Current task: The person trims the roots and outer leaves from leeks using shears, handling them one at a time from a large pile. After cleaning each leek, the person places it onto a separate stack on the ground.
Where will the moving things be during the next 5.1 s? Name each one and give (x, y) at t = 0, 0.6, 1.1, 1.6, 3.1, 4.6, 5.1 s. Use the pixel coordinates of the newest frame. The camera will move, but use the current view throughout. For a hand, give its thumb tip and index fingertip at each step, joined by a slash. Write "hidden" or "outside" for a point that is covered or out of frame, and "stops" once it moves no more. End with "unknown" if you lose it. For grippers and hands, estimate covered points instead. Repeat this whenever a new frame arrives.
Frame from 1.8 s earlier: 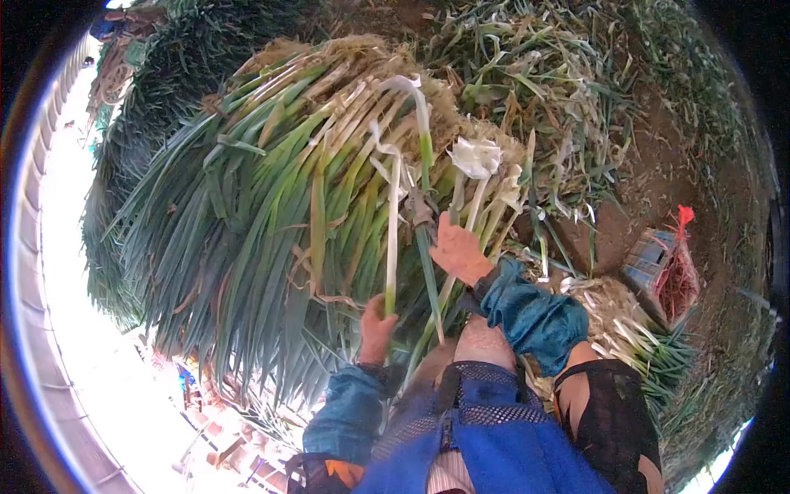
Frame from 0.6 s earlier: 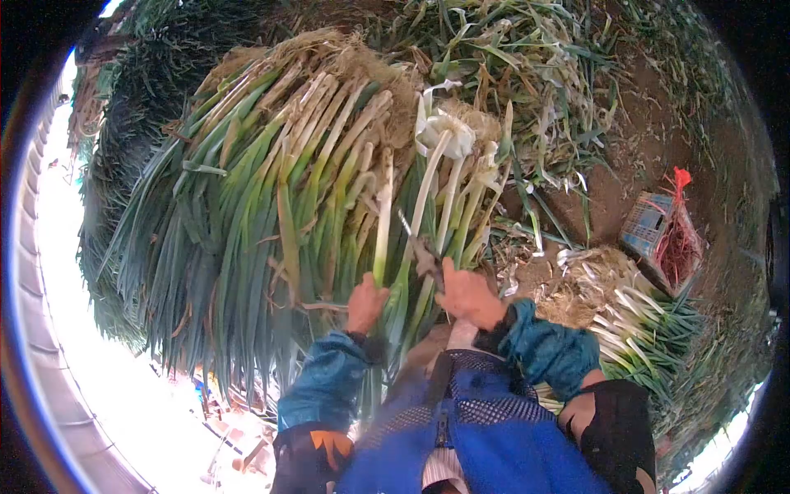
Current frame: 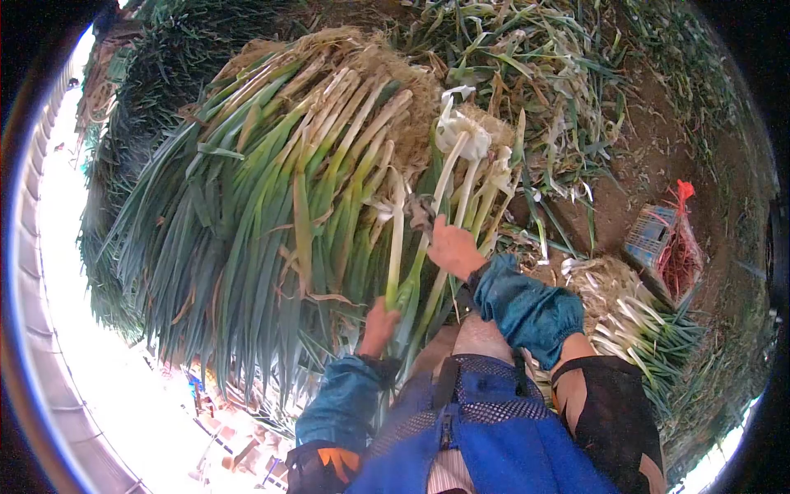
cloth-wrapped metal trimming tool: (422, 215) (414, 252) (438, 240) (409, 272) (409, 243) (450, 217) (455, 205)
thick leek: (395, 259) (424, 228) (425, 226) (425, 226) (425, 226) (425, 226) hidden
leek: hidden hidden (371, 182) (375, 208) (376, 264) (420, 247) (427, 241)
left hand: (396, 315)/(392, 302) (415, 299)/(412, 284) (360, 213)/(356, 204) (373, 240)/(360, 228) (387, 302)/(380, 289) (423, 292)/(422, 278) (427, 293)/(426, 275)
right hand: (433, 250)/(443, 231) (439, 292)/(445, 265) (450, 283)/(461, 254) (426, 311)/(434, 280) (424, 278)/(430, 248) (460, 246)/(470, 225) (462, 241)/(477, 217)

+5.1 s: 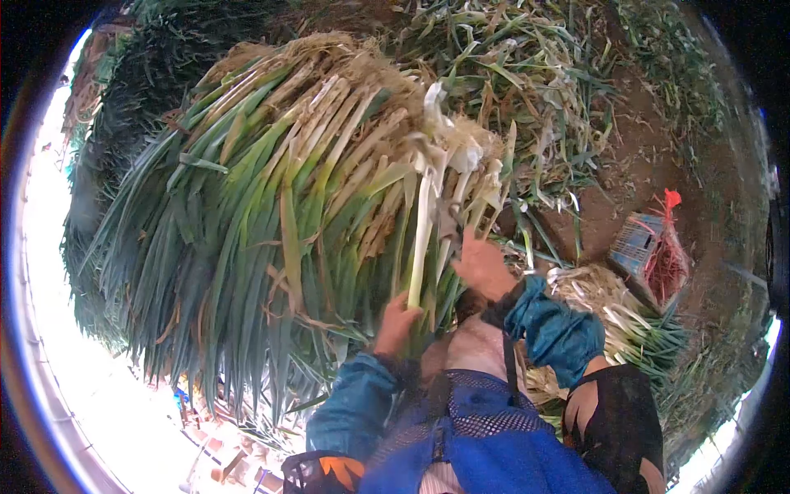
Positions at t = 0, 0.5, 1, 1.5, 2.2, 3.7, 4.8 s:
cloth-wrapped metal trimming tool: (448, 224) (465, 194) (442, 221) (449, 254) (412, 293) (426, 262) (405, 232)
leek: (418, 259) (422, 234) (424, 248) (417, 238) hidden hidden hidden
bunch of unpeeled leeks: hidden (298, 144) (298, 144) (253, 154) (339, 223) (342, 178) (342, 178)
thick leek: hidden hidden hidden hidden (369, 239) (387, 266) (381, 292)
left hand: (419, 312)/(417, 294) (423, 280)/(415, 270) (423, 295)/(418, 288) (246, 183)/(225, 171) (390, 287)/(367, 280) (393, 307)/(394, 302) (372, 334)/(395, 320)
right hand: (455, 261)/(470, 235) (470, 232)/(483, 210) (456, 254)/(465, 231) (457, 294)/(471, 265) (431, 334)/(440, 293) (444, 303)/(453, 275) (432, 268)/(435, 238)

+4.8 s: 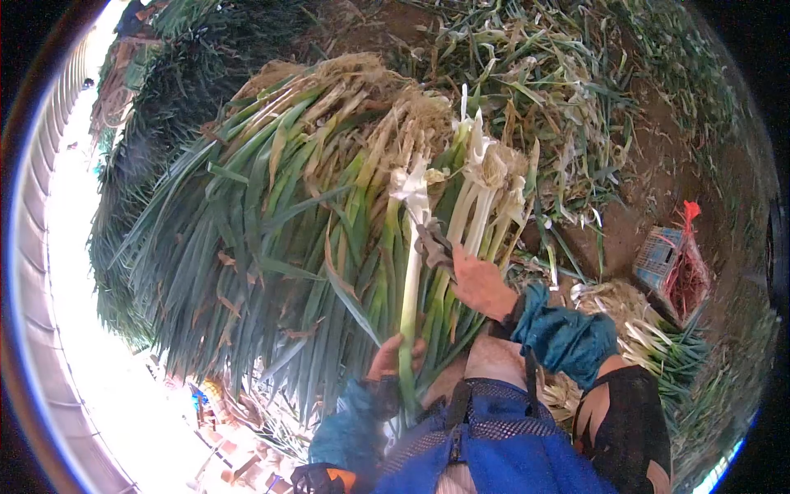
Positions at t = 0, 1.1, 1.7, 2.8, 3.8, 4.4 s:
cloth-wrapped metal trimming tool: (433, 243) (443, 195) (493, 255) (445, 317) (445, 289) (431, 261)
thick leek: (410, 296) (436, 297) (461, 244) stops
leek: hidden (395, 196) (395, 208) (403, 243) (396, 230) (394, 272)
left hand: (399, 337)/(421, 325) (413, 362)/(429, 344) (406, 245)/(399, 231) (394, 264)/(399, 263) (400, 265)/(389, 260) (402, 315)/(399, 298)
right hand: (458, 277)/(461, 249) (456, 219)/(461, 193) (501, 290)/(512, 258) (468, 353)/(474, 327) (463, 329)/(469, 293) (446, 295)/(454, 265)

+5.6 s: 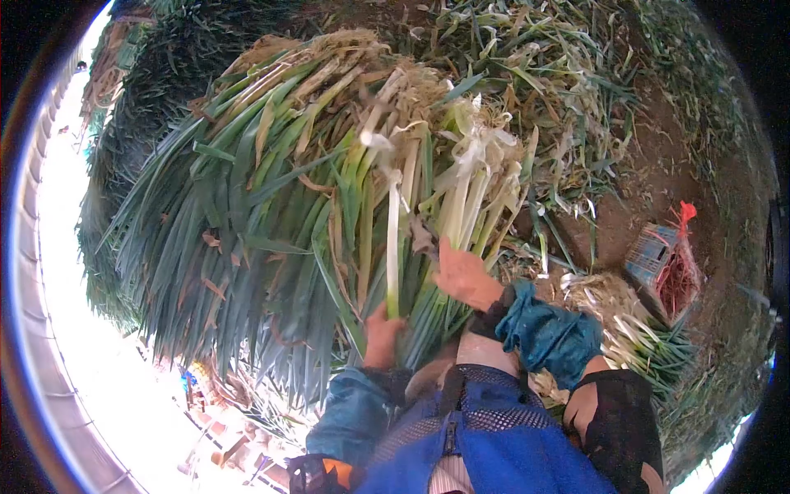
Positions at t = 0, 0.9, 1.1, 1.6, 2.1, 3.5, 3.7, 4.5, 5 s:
cloth-wrapped metal trimming tool: (422, 236) (419, 264) (469, 232) (438, 269) (440, 228) (464, 239) (436, 263) (439, 280) (441, 280)
leek: (393, 272) (449, 237) (459, 232) (459, 232) hidden hidden hidden hidden hidden
leek: hidden (409, 207) (409, 211) (403, 213) (398, 253) (448, 231) (441, 230) stops
thin leek: hidden hidden hidden hidden hidden hidden (415, 218) (402, 231) (400, 221)
left hand: (402, 324)/(401, 304) (432, 297)/(432, 278) (413, 256)/(412, 243) (403, 255)/(391, 250) (399, 304)/(395, 295) (434, 286)/(427, 282) (421, 271)/(420, 276) (401, 265)/(394, 265) (401, 241)/(398, 236)
right hand: (437, 272)/(447, 241) (443, 301)/(449, 269) (482, 269)/(491, 245) (455, 315)/(466, 279) (447, 268)/(457, 237) (475, 276)/(485, 256) (454, 297)/(461, 277) (455, 316)/(465, 282) (455, 321)/(466, 283)

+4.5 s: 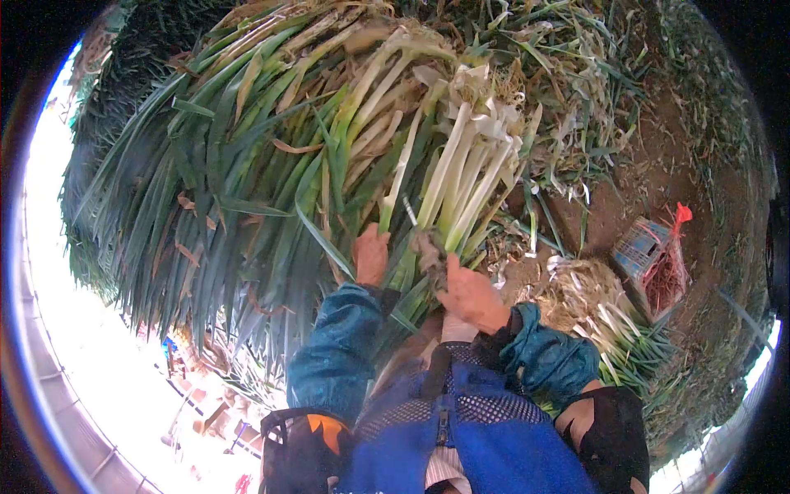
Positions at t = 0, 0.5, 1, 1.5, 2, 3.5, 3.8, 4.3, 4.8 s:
cloth-wrapped metal trimming tool: (428, 253) (430, 254) (460, 236) (455, 231) (442, 191) (433, 196) (449, 200) (428, 230) (406, 237)
slender leek: hidden hidden (407, 191) (417, 194) (416, 212) (426, 167) stops
leek: hidden hidden hidden hidden hidden (410, 140) (410, 129) (389, 161) (362, 205)
left hand: (387, 234)/(380, 233) (389, 208)/(387, 202) (392, 193)/(388, 193) (412, 219)/(411, 205) (405, 243)/(406, 224) (403, 206)/(393, 203) (404, 175)/(384, 168) (394, 212)/(386, 200) (374, 259)/(366, 241)
right hand: (443, 294)/(456, 257) (443, 299)/(457, 259) (462, 284)/(477, 248) (464, 280)/(478, 245) (450, 233)/(465, 212) (453, 236)/(457, 208) (465, 248)/(473, 206) (445, 272)/(457, 244) (427, 279)/(438, 251)

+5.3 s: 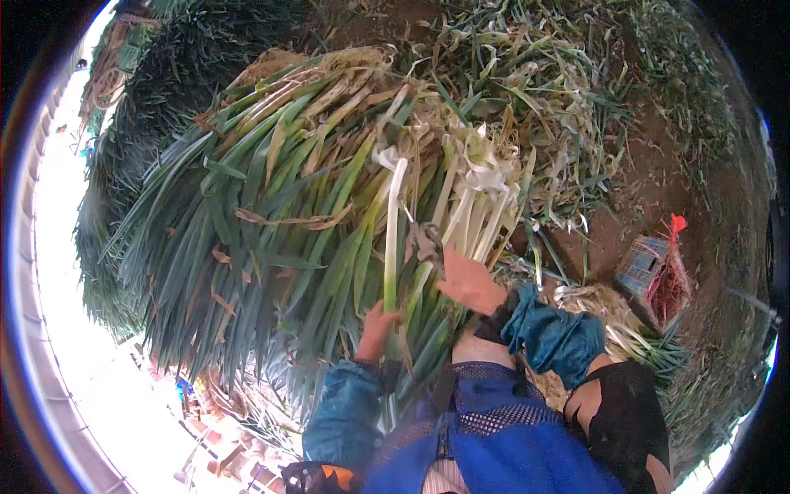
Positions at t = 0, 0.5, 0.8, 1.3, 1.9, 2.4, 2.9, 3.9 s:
cloth-wrapped metal trimming tool: (425, 243) (431, 275) (465, 252) (428, 299) (444, 264) (443, 260) (451, 261) (415, 293)
leek: (390, 266) (435, 240) (461, 237) stops
slender leek: hidden (379, 199) (377, 202) (394, 233) (402, 268) (408, 276) (425, 273) (409, 252)
left hand: (396, 315)/(398, 308) (430, 311)/(423, 299) (370, 224)/(366, 218) (397, 265)/(380, 255) (398, 310)/(392, 304) (411, 325)/(409, 322) (419, 298)/(409, 292) (391, 301)/(388, 298)
right hand: (444, 271)/(449, 251) (453, 310)/(460, 285) (476, 290)/(485, 264) (450, 337)/(453, 300) (455, 297)/(465, 277) (458, 288)/(465, 273) (468, 295)/(475, 277) (441, 327)/(444, 297)

